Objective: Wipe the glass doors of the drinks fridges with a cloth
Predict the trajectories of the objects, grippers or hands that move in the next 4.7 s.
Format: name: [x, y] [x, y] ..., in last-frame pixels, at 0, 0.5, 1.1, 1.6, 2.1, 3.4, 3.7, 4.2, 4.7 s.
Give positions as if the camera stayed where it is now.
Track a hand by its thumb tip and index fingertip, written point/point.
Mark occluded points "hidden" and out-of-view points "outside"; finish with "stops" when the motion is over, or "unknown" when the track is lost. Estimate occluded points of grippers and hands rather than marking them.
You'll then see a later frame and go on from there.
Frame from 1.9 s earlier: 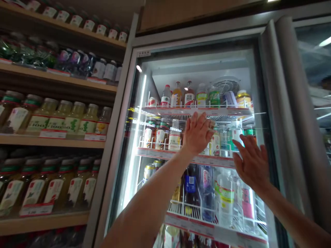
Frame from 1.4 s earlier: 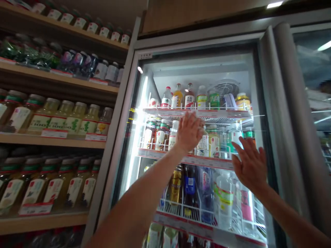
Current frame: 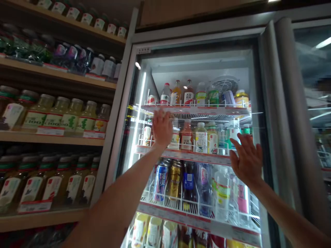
small white wiping cloth: [168, 118] [175, 125] [201, 152] [187, 153] [170, 149] [192, 146] [170, 118] [197, 109] [201, 120]
left hand: [172, 123]/[172, 114] [177, 130]/[178, 121] [189, 153]/[195, 144] [176, 156]/[182, 147] [167, 155]/[172, 145] [182, 147]/[189, 139] [173, 123]/[175, 115] [196, 115]/[200, 110] [194, 121]/[199, 115]

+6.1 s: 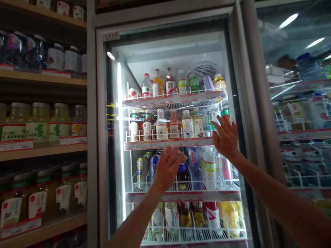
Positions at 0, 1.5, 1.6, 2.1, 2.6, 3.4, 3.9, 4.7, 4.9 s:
small white wiping cloth: [181, 158] [182, 182] [156, 162] [166, 135] [159, 118] [230, 81] [234, 97] [191, 133] [228, 123]
left hand: [171, 161]/[177, 152] [170, 180]/[180, 174] [153, 169]/[159, 160] [171, 144]/[173, 132] [152, 139]/[145, 124] [150, 134]/[142, 122] [150, 134]/[142, 122] unknown
right hand: [213, 131]/[211, 121] [207, 147]/[202, 137] [207, 147]/[201, 137] [207, 146]/[201, 135] [158, 128]/[155, 118] [220, 90]/[220, 77] [221, 107]/[223, 96] [201, 142]/[194, 131] [218, 138]/[217, 125]

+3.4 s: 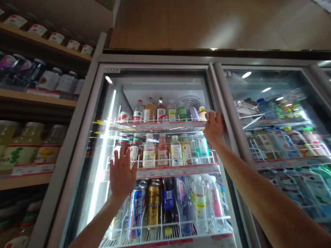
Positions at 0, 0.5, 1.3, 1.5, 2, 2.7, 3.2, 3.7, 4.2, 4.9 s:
small white wiping cloth: [211, 115] [215, 128] [179, 162] [213, 152] [216, 167] [186, 231] [175, 206] [177, 167] [189, 129] [147, 137]
right hand: [203, 121]/[203, 111] [206, 136]/[207, 126] [189, 172]/[182, 160] [205, 167]/[204, 154] [219, 187]/[212, 173] [196, 231]/[182, 226] [184, 213]/[172, 206] [184, 182]/[173, 174] [186, 148]/[181, 139] [152, 146]/[144, 137]

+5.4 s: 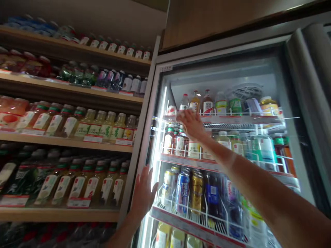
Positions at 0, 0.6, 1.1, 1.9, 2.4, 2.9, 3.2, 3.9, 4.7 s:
small white wiping cloth: [181, 116] [154, 132] [158, 158] [186, 168] [216, 187] [239, 228] [292, 216] [268, 152] [285, 121]
right hand: [180, 129]/[173, 121] [160, 144]/[152, 139] [163, 170]/[154, 165] [192, 188]/[182, 176] [225, 206]/[213, 192] [250, 237]/[234, 221] [294, 229]/[280, 207] [258, 169]/[255, 154] [266, 132]/[273, 118]

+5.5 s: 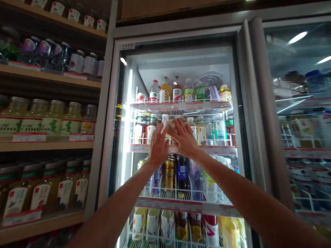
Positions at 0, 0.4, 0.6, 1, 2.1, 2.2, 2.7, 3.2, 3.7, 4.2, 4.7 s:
small white wiping cloth: [171, 125] [184, 123] [135, 110] [174, 112] [132, 123] [153, 127] [148, 138] [161, 153] [159, 167] [172, 173] [193, 156]
left hand: [168, 139]/[168, 126] [183, 125]/[180, 115] [145, 113]/[141, 105] [177, 120]/[178, 113] [141, 129]/[138, 119] [158, 134]/[156, 124] [155, 146]/[152, 135] [163, 162]/[163, 150] [164, 179]/[164, 166] [170, 182]/[171, 170] [191, 162]/[195, 151]
right hand: [172, 140]/[165, 131] [213, 126]/[212, 116] [212, 127]/[212, 116] [214, 127]/[213, 116] [204, 132]/[212, 118] [205, 132]/[212, 119] [205, 132]/[211, 119] [210, 146]/[211, 132] [210, 145]/[211, 132] unknown

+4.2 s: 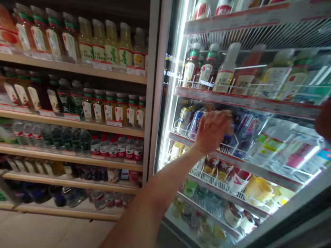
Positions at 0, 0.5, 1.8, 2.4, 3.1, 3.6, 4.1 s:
small white wiping cloth: [225, 122] [273, 107] outside [288, 28] [212, 11] [200, 24] [199, 48]
left hand: [220, 130]/[224, 118] [265, 114]/[280, 101] [326, 92]/outside [284, 44]/[299, 23] [229, 13]/outside [224, 29]/[220, 8] [215, 54]/[213, 36]

